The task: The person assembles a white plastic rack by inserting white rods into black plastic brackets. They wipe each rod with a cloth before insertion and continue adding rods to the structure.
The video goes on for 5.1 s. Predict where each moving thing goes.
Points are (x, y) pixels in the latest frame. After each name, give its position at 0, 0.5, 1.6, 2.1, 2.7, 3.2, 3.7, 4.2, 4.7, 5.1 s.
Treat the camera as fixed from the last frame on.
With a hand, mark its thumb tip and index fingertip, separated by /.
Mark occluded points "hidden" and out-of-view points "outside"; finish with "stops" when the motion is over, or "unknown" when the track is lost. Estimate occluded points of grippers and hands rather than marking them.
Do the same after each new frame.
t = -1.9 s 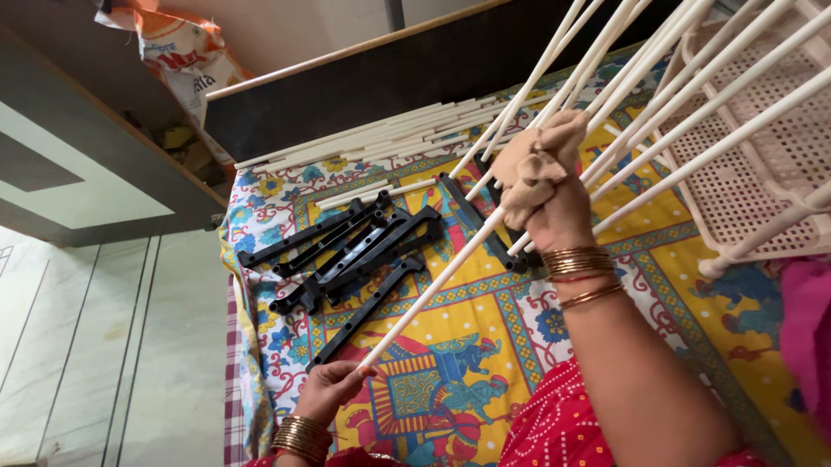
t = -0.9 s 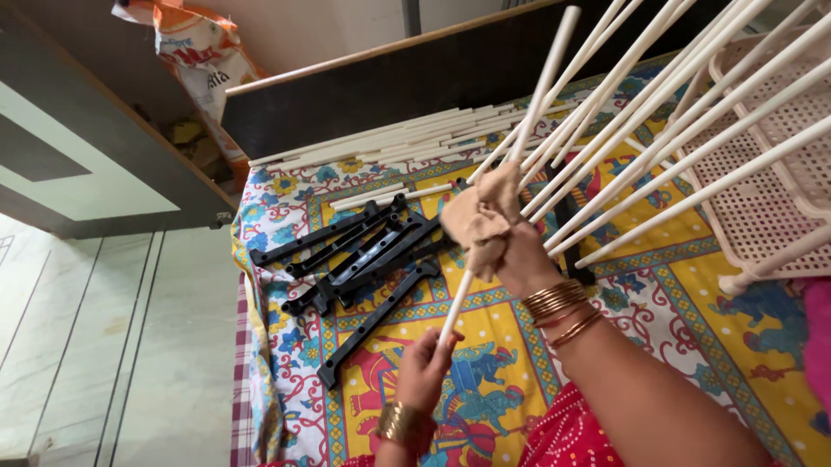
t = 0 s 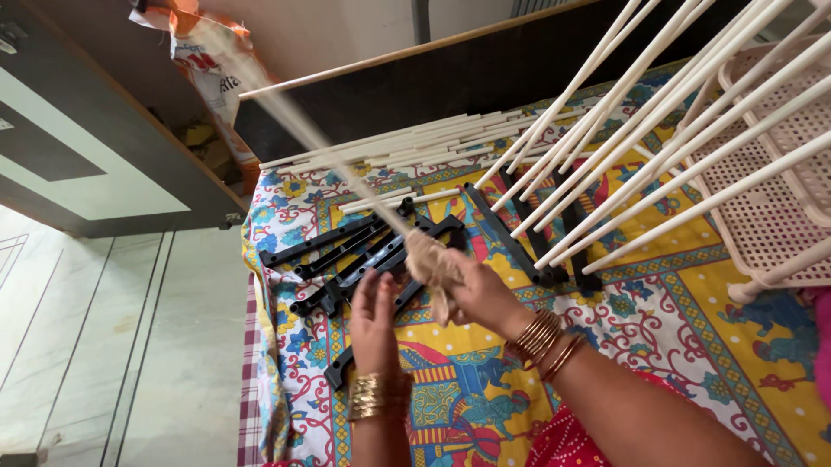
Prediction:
long white plastic rod: (328, 156) (228, 245) (275, 364) (239, 348) (202, 282) (204, 278) (205, 249) (361, 107) (380, 98) (635, 195)
beige wiping cloth: (434, 270) (412, 296) (490, 233) (472, 230) (496, 305) (495, 305) (495, 305) (497, 304) (498, 305) (503, 292)
left hand: (386, 291)/(378, 277) (334, 244)/(341, 271) (394, 317)/(401, 310) (346, 300)/(356, 301) (360, 265)/(356, 267) (385, 261)/(379, 263) (400, 257)/(393, 258) (420, 213)/(408, 215) (425, 201)/(413, 210) (474, 260)/(468, 254)
right hand: (442, 281)/(431, 265) (413, 313)/(403, 284) (497, 224)/(487, 224) (475, 229)/(472, 224) (488, 299)/(499, 281) (488, 289)/(498, 272) (486, 289)/(497, 272) (487, 288)/(498, 272) (461, 274)/(465, 255) (477, 231)/(475, 231)

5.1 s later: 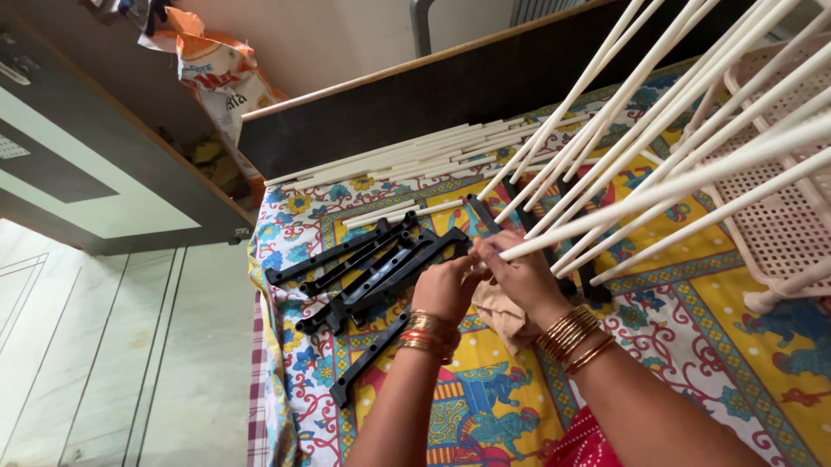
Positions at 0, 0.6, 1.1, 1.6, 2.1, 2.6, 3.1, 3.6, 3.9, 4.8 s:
long white plastic rod: (639, 204) (632, 226) (609, 235) (598, 237) (591, 240) (592, 246) (591, 238) (583, 243) (575, 239) (572, 240)
black plastic bracket: (380, 345) (381, 341) (363, 353) (375, 355) (385, 362) (391, 362) (370, 345) (358, 345) (359, 332) (340, 337)
left hand: (476, 273)/(471, 267) (413, 310)/(401, 308) (395, 313)/(383, 300) (392, 313)/(380, 314) (392, 311)/(383, 304) (392, 308)/(382, 302) (380, 313)/(362, 293) (373, 303)/(354, 283) (323, 275)/(345, 278) (332, 282)/(332, 267)
right hand: (477, 246)/(476, 246) (478, 260)/(473, 263) (486, 246)/(476, 250) (487, 248)/(475, 254) (485, 249)/(474, 256) (480, 257)/(469, 260) (492, 243)/(476, 253) stops

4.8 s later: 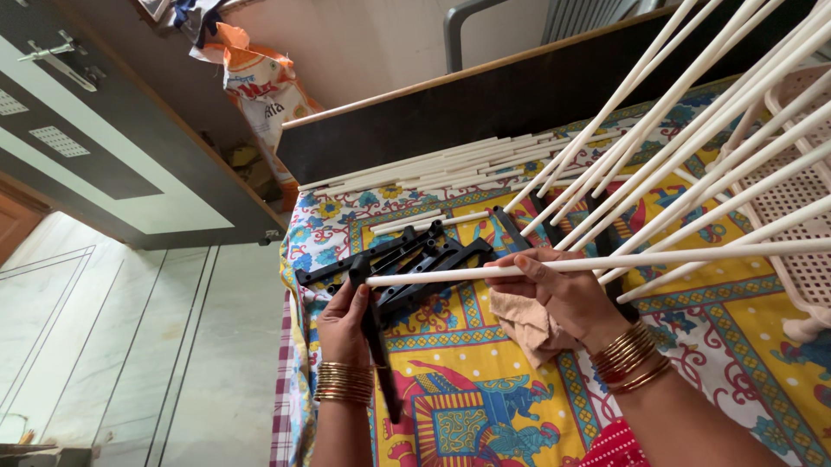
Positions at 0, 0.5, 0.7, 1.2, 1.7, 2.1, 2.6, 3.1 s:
long white plastic rod: (602, 262) (597, 268) (601, 266) (594, 270) (592, 309) (586, 343) (580, 312) (601, 297)
black plastic bracket: (375, 340) (366, 346) (368, 366) (365, 366) (352, 356) (340, 353) (347, 343) (347, 334)
left hand: (362, 289)/(362, 274) (360, 283)/(362, 272) (361, 281)/(373, 287) (356, 291)/(359, 291) (352, 290)/(359, 288) (356, 287)/(364, 285) (360, 280)/(367, 287) (359, 293)/(366, 302)
right hand: (527, 261)/(506, 265) (523, 261)/(499, 265) (516, 260)/(494, 266) (481, 309)/(476, 315) (486, 312)/(480, 293) (477, 324)/(476, 316) (486, 308)/(491, 304) (497, 301)/(499, 292)

